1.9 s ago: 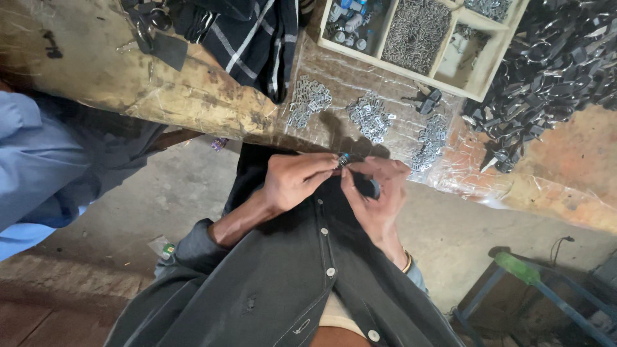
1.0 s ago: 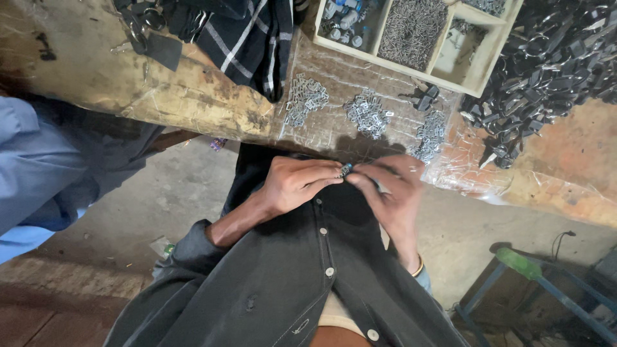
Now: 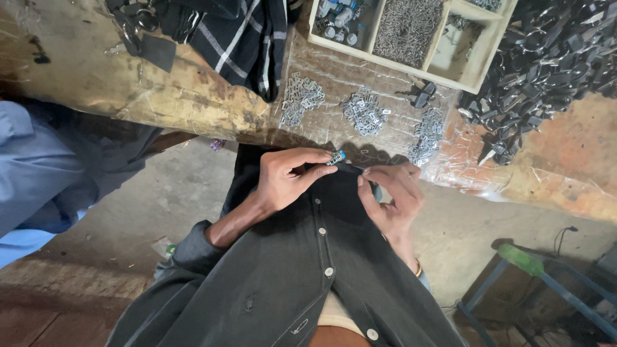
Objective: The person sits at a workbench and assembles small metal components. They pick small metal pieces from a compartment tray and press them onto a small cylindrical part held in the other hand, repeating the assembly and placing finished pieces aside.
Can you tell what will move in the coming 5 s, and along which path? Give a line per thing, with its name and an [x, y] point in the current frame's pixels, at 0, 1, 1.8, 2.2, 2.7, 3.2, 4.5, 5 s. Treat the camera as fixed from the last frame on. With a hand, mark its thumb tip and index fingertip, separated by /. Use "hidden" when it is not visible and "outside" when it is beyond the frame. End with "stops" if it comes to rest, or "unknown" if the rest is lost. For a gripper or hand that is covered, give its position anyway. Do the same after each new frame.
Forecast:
metal lock cylinder with blue end: [335, 157] [337, 161] [334, 157] [337, 158] [345, 177] [344, 157] [344, 168] [340, 173]
black-headed keys on a ring: [420, 93] [420, 93] [420, 93] [420, 93] [420, 93] [419, 166] [360, 169] [354, 173]
left hand: [328, 169]/[326, 157] [326, 174]/[327, 165] [326, 170]/[323, 157] [323, 172]/[326, 164] [340, 183]/[348, 170] [340, 164]/[340, 151] [334, 167]/[340, 158] [327, 173]/[330, 163]
right hand: [363, 178]/[369, 176] [342, 171]/[347, 163] [342, 169]/[349, 167] [338, 173]/[349, 167] [367, 153]/[375, 134] [421, 159]/[431, 147] [372, 180]/[371, 174] [369, 184]/[362, 173]

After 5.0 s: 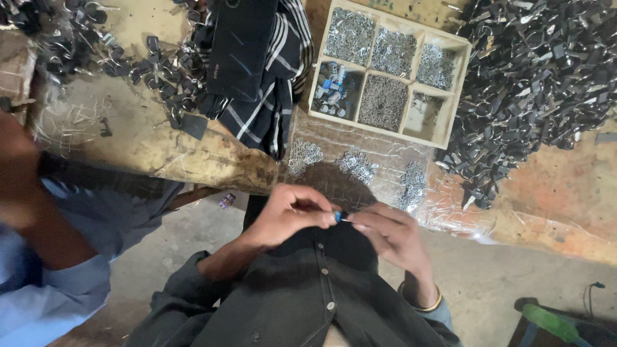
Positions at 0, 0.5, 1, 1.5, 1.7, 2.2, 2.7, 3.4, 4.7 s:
metal lock cylinder with blue end: [336, 216] [338, 209] [336, 210] [338, 209] [335, 206] [341, 214] [348, 244] hidden hidden
black-headed keys on a ring: [351, 219] [354, 214] [355, 217] [357, 210] [371, 214] [358, 217] hidden hidden hidden
left hand: [325, 216]/[328, 208] [335, 216]/[334, 204] [336, 217]/[331, 205] [328, 206]/[304, 201] [325, 203]/[300, 197] [330, 211]/[305, 206] [331, 245]/[323, 228] [326, 157]/[323, 147] [352, 101]/[354, 91]
right hand: [362, 226]/[356, 216] [345, 217]/[343, 198] [345, 212]/[346, 202] [358, 213]/[356, 195] [363, 215]/[372, 201] [345, 223]/[354, 215] [365, 248]/[363, 241] [463, 185]/[479, 177] [385, 119]/[393, 110]

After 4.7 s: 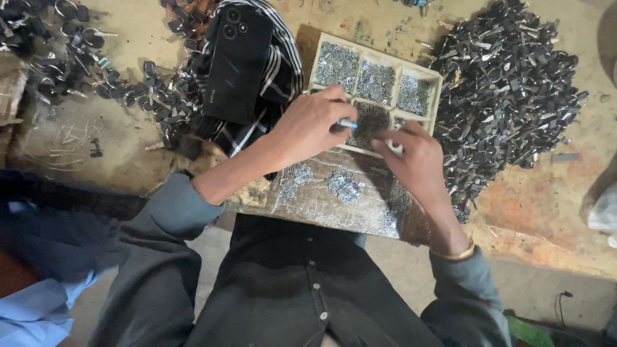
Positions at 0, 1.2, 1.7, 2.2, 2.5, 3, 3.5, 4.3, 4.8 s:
metal lock cylinder with blue end: [347, 123] [369, 110] stops
left hand: [345, 129]/[347, 120] [368, 120]/[369, 106] [368, 121]/[367, 109] [367, 121]/[367, 108] [363, 117]/[366, 103] [366, 119]/[367, 106] [367, 123]/[369, 109] [365, 118]/[368, 105] [363, 117]/[368, 105]
right hand: [374, 144]/[381, 137] [381, 114]/[380, 108] [376, 117]/[376, 108] [375, 118]/[373, 110] [375, 125]/[378, 116] [381, 114]/[385, 105] [388, 107]/[392, 104] [374, 121]/[380, 112] [383, 113]/[385, 104]

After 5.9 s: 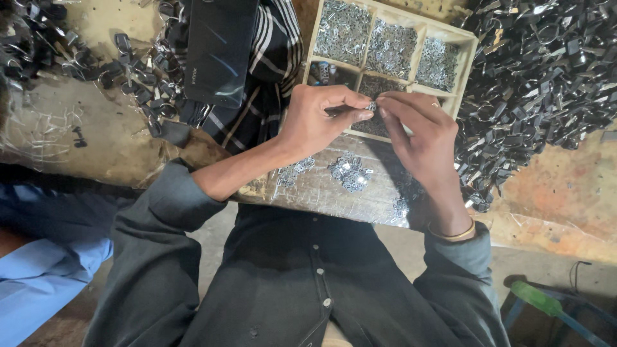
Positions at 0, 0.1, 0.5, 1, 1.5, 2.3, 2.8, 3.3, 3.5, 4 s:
metal lock cylinder with blue end: [371, 106] [370, 105] [373, 106] [376, 106] [371, 110] [373, 112] [337, 156] [277, 208] [288, 216] [300, 219]
left hand: [367, 114]/[368, 103] [367, 114]/[367, 105] [367, 111]/[369, 102] [367, 113]/[367, 103] [369, 117]/[371, 106] [366, 118]/[366, 108] [328, 161]/[324, 151] [272, 217]/[271, 202] [282, 224]/[279, 212] [297, 227]/[293, 215]
right hand: [383, 110]/[383, 101] [383, 109]/[382, 99] [384, 113]/[379, 96] [392, 103]/[395, 96] [379, 111]/[381, 102] [406, 163]/[409, 157] [325, 202]/[330, 188] [306, 227]/[316, 200] [307, 229]/[314, 202] [322, 232]/[320, 225]

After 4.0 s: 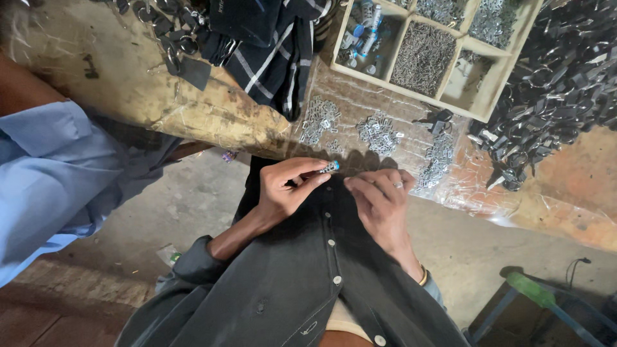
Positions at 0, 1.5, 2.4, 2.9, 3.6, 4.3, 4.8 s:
metal lock cylinder with blue end: [329, 168] [348, 175] [356, 180] [356, 177] [359, 174] [344, 169] [344, 168]
left hand: [324, 176]/[322, 163] [342, 186]/[341, 172] [349, 191]/[347, 176] [347, 186]/[348, 171] [346, 188]/[349, 174] [335, 180]/[336, 166] [336, 180]/[336, 166]
right hand: [349, 185]/[350, 175] [360, 184]/[362, 181] [389, 197]/[415, 177] [386, 200]/[392, 198] [361, 187]/[370, 183] [367, 190]/[371, 183] [361, 178]/[362, 171]

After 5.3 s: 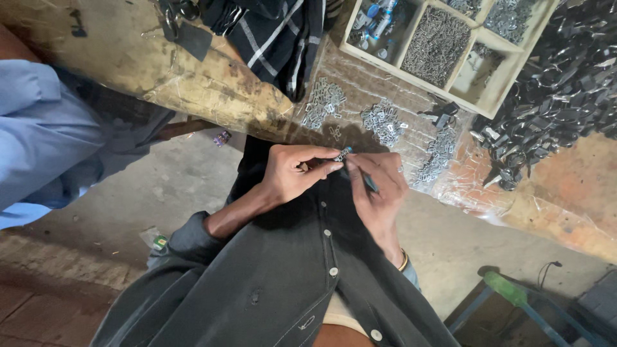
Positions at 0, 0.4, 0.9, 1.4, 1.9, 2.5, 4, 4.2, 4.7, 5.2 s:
metal lock cylinder with blue end: [342, 154] [334, 154] [330, 151] [336, 155] [335, 156] [322, 148] [351, 170] [359, 176] [362, 168] [364, 166]
left hand: [334, 167]/[335, 151] [324, 164]/[325, 150] [320, 163]/[321, 149] [328, 168]/[328, 152] [321, 167]/[325, 155] [313, 160]/[313, 147] [337, 178]/[341, 168] [346, 184]/[360, 173] [357, 173]/[363, 161] [359, 173]/[363, 159]
right hand: [350, 163]/[353, 157] [341, 160]/[348, 145] [343, 174]/[349, 171] [341, 164]/[347, 160] [337, 167]/[347, 164] [334, 167]/[339, 147] [345, 177]/[355, 163] [349, 188]/[361, 177] [441, 126]/[449, 119] [439, 128]/[455, 115]

